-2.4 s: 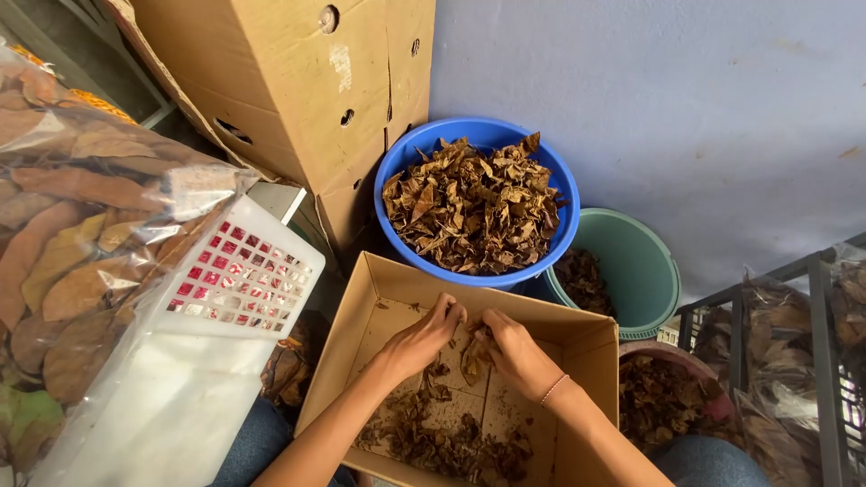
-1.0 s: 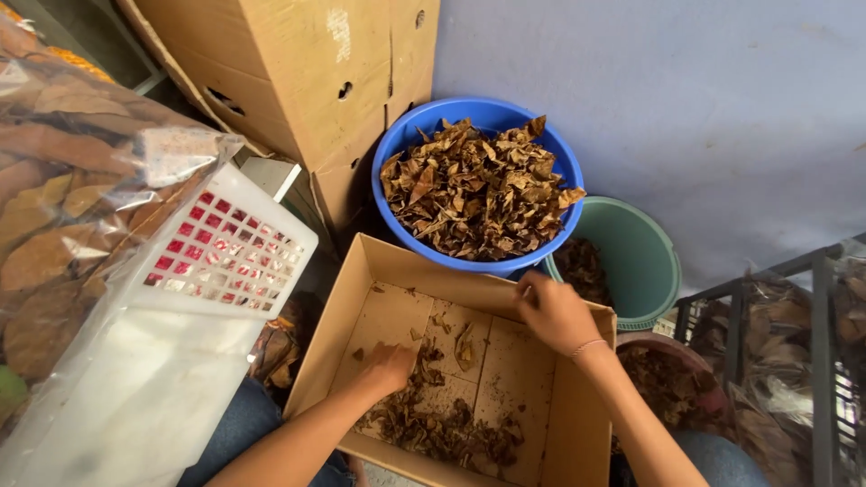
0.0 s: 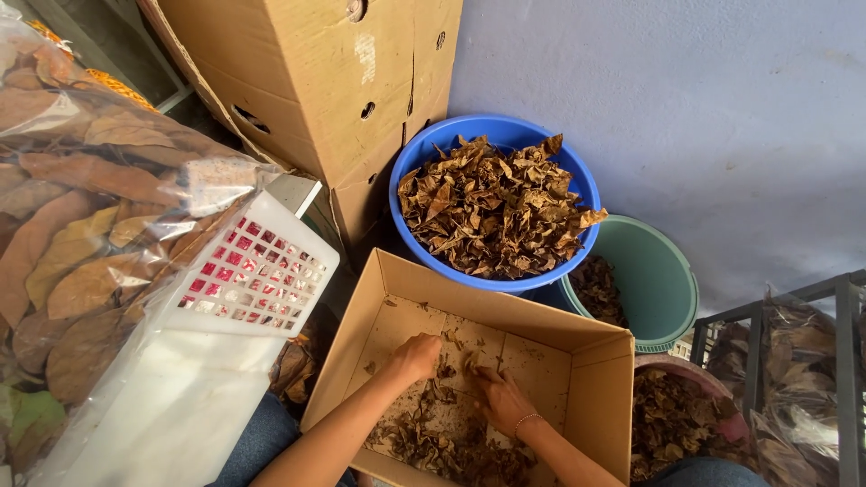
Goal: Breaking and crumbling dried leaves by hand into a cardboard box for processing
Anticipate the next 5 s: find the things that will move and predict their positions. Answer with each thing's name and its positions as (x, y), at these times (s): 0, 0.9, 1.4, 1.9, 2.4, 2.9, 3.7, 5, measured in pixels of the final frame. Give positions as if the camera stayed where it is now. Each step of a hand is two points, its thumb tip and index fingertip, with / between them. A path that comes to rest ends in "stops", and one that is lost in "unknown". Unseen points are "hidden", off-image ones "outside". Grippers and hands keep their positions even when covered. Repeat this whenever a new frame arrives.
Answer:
dried brown leaf pieces: (447, 444) (447, 444) (447, 444) (447, 444) (447, 444) (462, 444) (443, 423) (457, 367)
yellowish dried leaf: (472, 365) (477, 351) (483, 325) (509, 311) (537, 248) stops
left hand: (415, 359)/(427, 362) (446, 314)/(446, 324) (465, 306)/(467, 311) (482, 307)/(454, 344) (490, 230)/(491, 203) (420, 407)/(420, 411) (441, 360)/(439, 369) (444, 350)/(445, 342)
right hand: (480, 404)/(473, 379) (484, 340)/(478, 358) (481, 316)/(474, 330) (517, 318)/(503, 325) (540, 200)/(561, 156) (508, 350)/(514, 329) (476, 452)/(457, 450) (462, 365)/(473, 362)

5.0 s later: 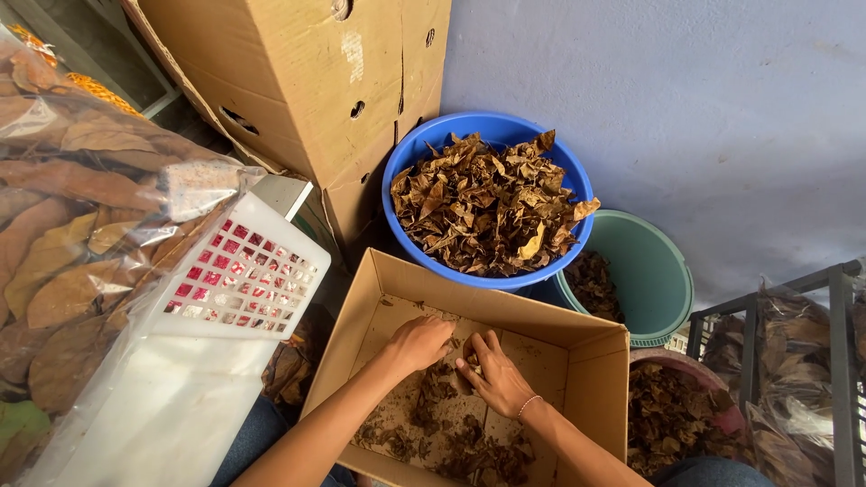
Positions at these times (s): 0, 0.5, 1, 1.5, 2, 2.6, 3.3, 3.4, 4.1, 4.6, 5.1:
dried brown leaf pieces: (453, 363) (453, 360) (460, 352) (468, 353) (459, 340) (474, 310) (459, 443) (459, 443) (456, 436) (446, 420) (448, 417)
left hand: (441, 346)/(442, 338) (443, 348)/(439, 342) (471, 321)/(458, 330) (439, 326)/(443, 327) (451, 313)/(455, 311) (476, 292)/(464, 303) (465, 339)/(466, 332) (439, 367)/(434, 360) (405, 411)/(400, 415) (423, 380)/(420, 383) (420, 367)/(419, 381)
right hand: (458, 360)/(470, 358) (468, 372)/(460, 372) (457, 360)/(471, 329) (486, 361)/(478, 352) (476, 365)/(454, 341) (487, 324)/(491, 332) (520, 303)/(528, 277) (516, 341)/(522, 324) (505, 393)/(505, 385) (485, 441)/(471, 407) (487, 440)/(480, 437)

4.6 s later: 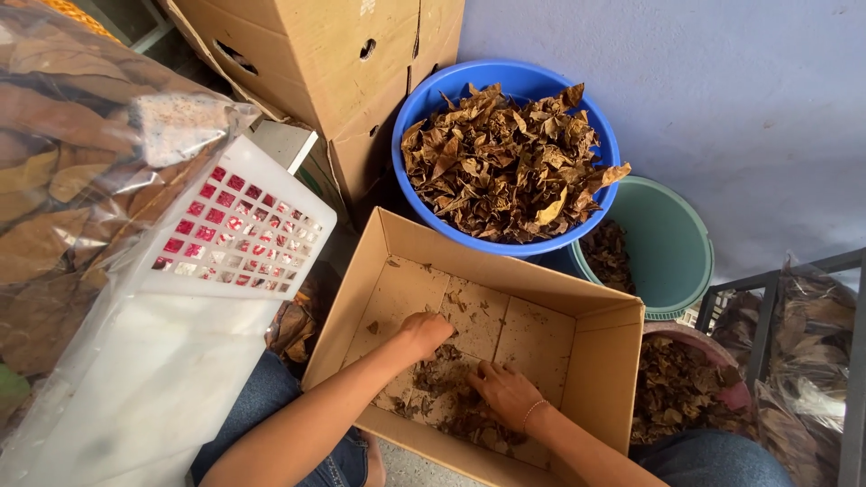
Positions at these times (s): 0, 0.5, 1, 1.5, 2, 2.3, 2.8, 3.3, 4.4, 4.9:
dried brown leaf pieces: (449, 386) (451, 382) (451, 389) (451, 367) (453, 369) (444, 349) (468, 304) (484, 295) (443, 348) (450, 345)
left hand: (427, 344)/(424, 348) (425, 332)/(423, 345) (432, 339)/(418, 343) (437, 342)/(426, 338) (442, 350)/(415, 345) (444, 309)/(436, 322) (457, 286)/(456, 291) (478, 293)/(468, 290) (424, 345)/(422, 336) (418, 326)/(428, 321)
right hand: (487, 406)/(474, 374) (489, 405)/(481, 402) (467, 439)/(494, 417) (474, 365)/(467, 333) (493, 394)/(479, 367) (474, 358)/(467, 322) (469, 310)/(489, 322) (503, 292)/(509, 298) (516, 327)/(521, 324) (495, 359)/(504, 356)

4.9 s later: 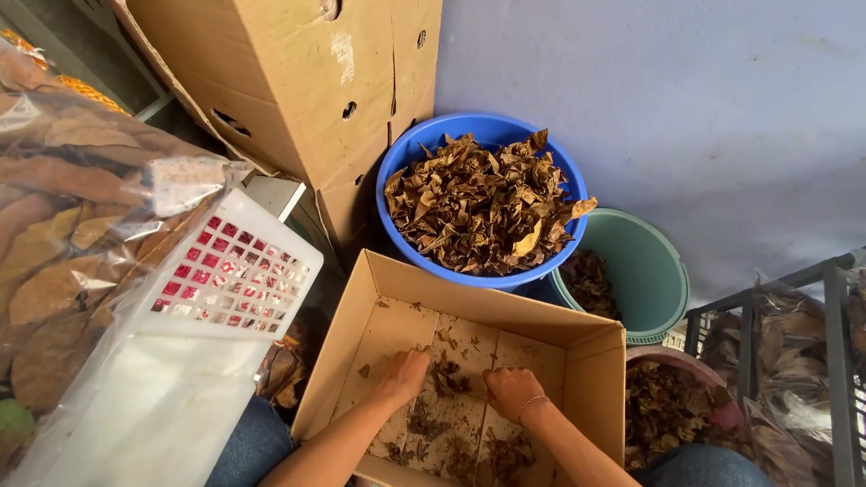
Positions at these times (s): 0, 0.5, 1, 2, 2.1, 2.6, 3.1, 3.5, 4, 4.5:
dried brown leaf pieces: (444, 379) (434, 387) (441, 386) (469, 345) (472, 348) (469, 341) (454, 320) (484, 202) (431, 431) (427, 433)
left hand: (412, 362)/(422, 357) (430, 373)/(425, 373) (422, 393)/(416, 379) (448, 334)/(436, 341) (464, 334)/(432, 341) (463, 332)/(433, 345) (452, 312)/(447, 314) (477, 191)/(463, 174) (429, 327)/(442, 308) (407, 429)/(428, 413)
right hand: (490, 391)/(499, 387) (437, 398)/(447, 369) (461, 402)/(455, 392) (500, 352)/(493, 346) (493, 349)/(501, 367) (482, 354)/(481, 341) (485, 347)/(476, 340) (503, 209)/(497, 186) (519, 329)/(521, 305) (520, 365)/(527, 349)

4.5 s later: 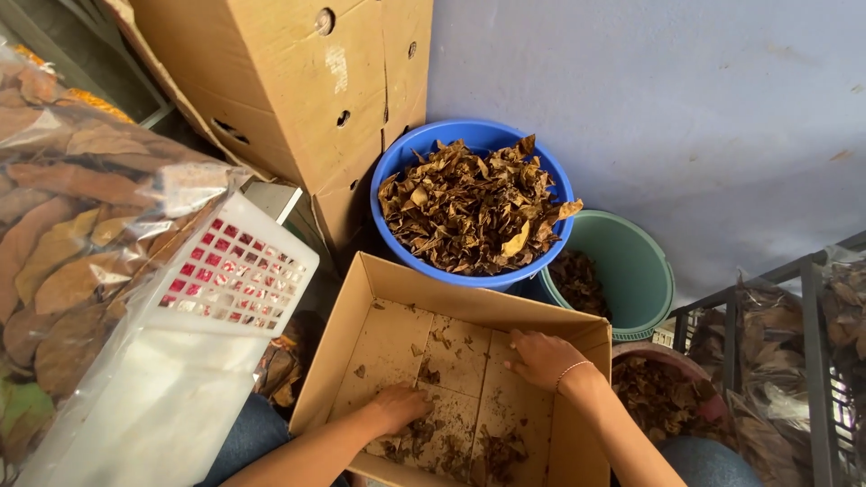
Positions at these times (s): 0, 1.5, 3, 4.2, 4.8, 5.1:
dried brown leaf pieces: (422, 430) (456, 415) (463, 357) (457, 428) (453, 422) (455, 420)
left hand: (402, 427)/(423, 412) (427, 379)/(425, 371) (455, 339)/(434, 358) (435, 337)/(447, 329) (419, 372)/(430, 365) (431, 362)/(431, 358)
right hand: (511, 362)/(518, 347) (502, 428)/(496, 421) (468, 365)/(475, 368) (510, 294)/(513, 276) (506, 421)/(473, 408) (507, 437)/(470, 424)

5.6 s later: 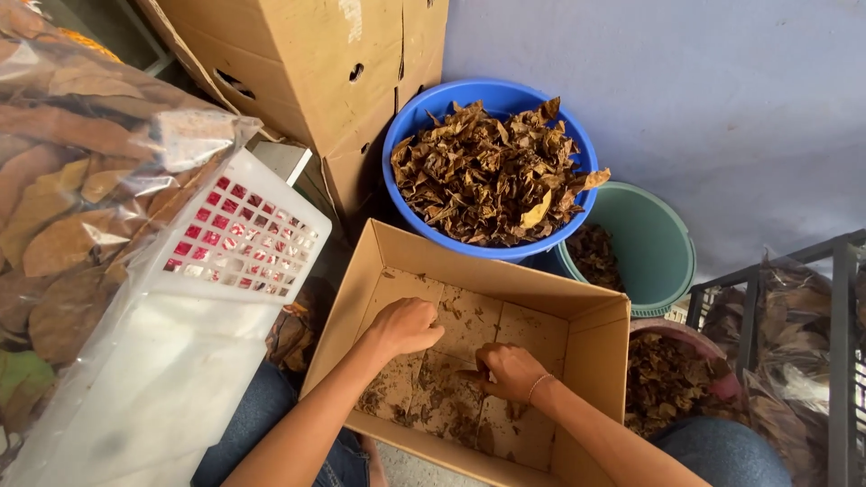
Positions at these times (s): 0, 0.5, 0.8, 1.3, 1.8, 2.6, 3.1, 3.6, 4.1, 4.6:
dried brown leaf pieces: (467, 381) (468, 421) (469, 416) (456, 362) (486, 308) (500, 299) (498, 190) (501, 182) stops
left hand: (427, 330)/(417, 329) (418, 331)/(416, 339) (409, 338)/(416, 340) (425, 341)/(412, 351) (461, 308)/(438, 329) (458, 303)/(439, 317) (474, 205)/(466, 199) (451, 327)/(462, 332) (434, 354)/(437, 362) (424, 369)/(418, 375)
right hand: (477, 382)/(489, 373) (501, 444)/(480, 415) (495, 418)/(489, 419) (475, 363)/(465, 341) (491, 295)/(509, 322) (504, 309)/(504, 292) (530, 191)/(520, 194) (534, 231)/(532, 210) (521, 332)/(523, 316) (528, 360)/(536, 351)

